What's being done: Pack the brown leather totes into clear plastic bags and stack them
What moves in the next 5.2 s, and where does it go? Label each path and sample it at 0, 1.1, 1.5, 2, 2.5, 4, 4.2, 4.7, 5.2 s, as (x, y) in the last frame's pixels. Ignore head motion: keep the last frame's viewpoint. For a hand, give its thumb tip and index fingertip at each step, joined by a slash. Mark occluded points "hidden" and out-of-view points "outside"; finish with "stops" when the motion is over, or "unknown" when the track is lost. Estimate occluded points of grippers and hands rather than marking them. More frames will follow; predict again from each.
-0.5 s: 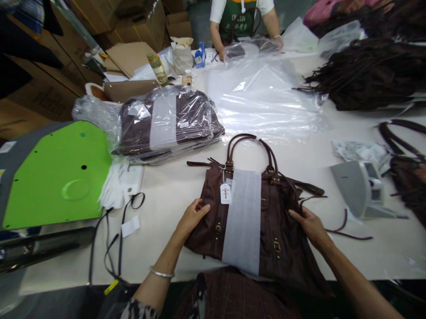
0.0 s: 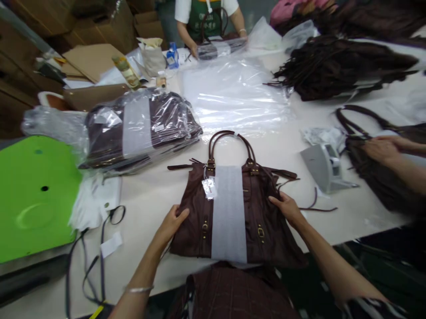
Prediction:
brown leather tote with white band and tag: (230, 214) (235, 214) (252, 218) (240, 216) (238, 211) (235, 215) (236, 212) (231, 216) (241, 223)
left hand: (189, 210)/(186, 208) (278, 192)/(277, 192) (283, 194)/(278, 198) (274, 184)/(273, 185) (273, 194)/(274, 194) (269, 199)/(268, 191) (270, 198)/(273, 187) (271, 193)/(273, 191) (266, 180)/(262, 177)
right hand: (268, 196)/(268, 192) (291, 247)/(294, 241) (298, 257)/(297, 250) (292, 231)/(288, 233) (295, 203)/(298, 207) (270, 202)/(268, 194) (282, 210)/(283, 198) (266, 258)/(257, 256) (274, 238)/(270, 235)

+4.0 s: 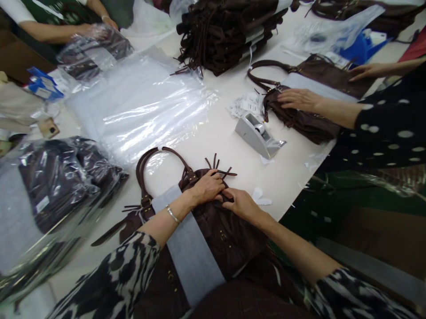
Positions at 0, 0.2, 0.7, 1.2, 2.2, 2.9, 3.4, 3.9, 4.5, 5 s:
brown leather tote with white band and tag: (193, 246) (192, 242) (195, 245) (200, 255) (192, 251) (198, 237) (198, 229) (199, 226) (220, 230) (206, 241)
white paper strips: (260, 197) (260, 197) (260, 197) (266, 196) (275, 195) (296, 152) stops
left hand: (224, 200)/(220, 191) (225, 197)/(224, 184) (225, 191)/(226, 188) (205, 192)/(200, 190) (184, 189)/(183, 191) (192, 182)/(187, 180) (194, 178)/(190, 176) (189, 177)/(185, 176) (153, 225)/(152, 229) (146, 259)/(150, 258)
right hand: (224, 205)/(221, 196) (234, 211)/(232, 196) (238, 270)/(236, 265) (236, 248)/(236, 240) (281, 196)/(281, 197) (270, 292)/(267, 285) outside outside (265, 181)/(265, 178) (233, 184)/(232, 173)

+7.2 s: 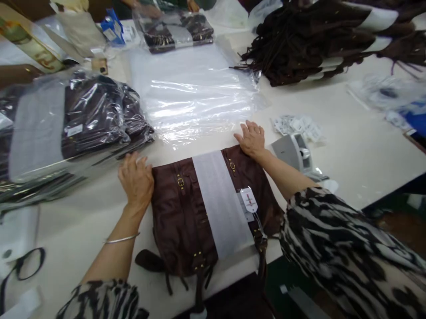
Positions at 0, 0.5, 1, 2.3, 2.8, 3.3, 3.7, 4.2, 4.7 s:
brown leather tote with white band and tag: (216, 206) (217, 203) (220, 203) (216, 211) (217, 189) (218, 195) (218, 201) (214, 204) (217, 201)
left hand: (153, 164)/(150, 155) (167, 172)/(158, 159) (168, 169)/(160, 159) (149, 236)/(153, 232) unknown
right hand: (237, 134)/(242, 125) (236, 152)/(236, 141) (234, 152)/(235, 141) (174, 239)/(163, 222) (176, 228)/(167, 218) (172, 227)/(160, 217) (185, 238)/(179, 225) (296, 226)/(288, 223) (285, 206)/(275, 203)

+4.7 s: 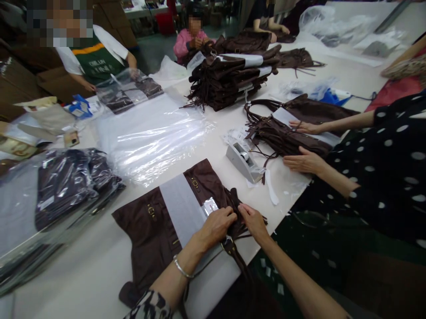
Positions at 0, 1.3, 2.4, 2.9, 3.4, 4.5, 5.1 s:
left hand: (229, 221)/(234, 223) (231, 215)/(237, 207) (241, 215)/(237, 216) unknown
right hand: (239, 206)/(236, 206) (242, 207)/(242, 207) (241, 197)/(242, 197) (214, 182)/(213, 190) (220, 186)/(221, 187) (219, 187)/(226, 178) (192, 164)/(196, 153)

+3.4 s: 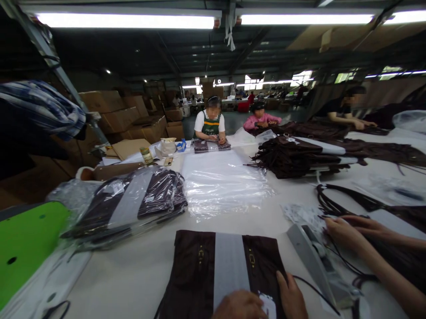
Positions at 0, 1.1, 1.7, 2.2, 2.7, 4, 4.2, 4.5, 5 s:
brown leather tote with white band and tag: (230, 279) (230, 300) (229, 288) (226, 241) stops
left hand: outside/(264, 313) (199, 240)/(197, 227) (199, 239)/(198, 227) (210, 207)/(211, 197) (217, 196)/(216, 197) (222, 212)/(224, 214) (221, 208)/(224, 212) (228, 190)/(224, 194) (219, 157)/(218, 159)
right hand: (278, 269)/(277, 271) (275, 269)/(286, 262) (251, 221)/(256, 211) (251, 229)/(255, 221) stops

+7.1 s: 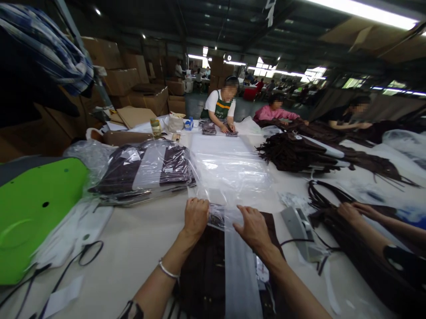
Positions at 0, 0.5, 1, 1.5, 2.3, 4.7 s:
clear plastic bag: (223, 193) (226, 207) (233, 222) (221, 219) (236, 222) (245, 180)
left hand: (209, 209)/(209, 209) (198, 212)/(199, 214) (156, 218)/(158, 224) (245, 237)/(246, 227) (171, 221)/(170, 219) (199, 178)/(199, 183)
right hand: (238, 220)/(236, 207) (266, 217)/(261, 214) (301, 250)/(298, 245) (253, 244)/(253, 246) (298, 244)/(297, 242) (271, 205)/(273, 205)

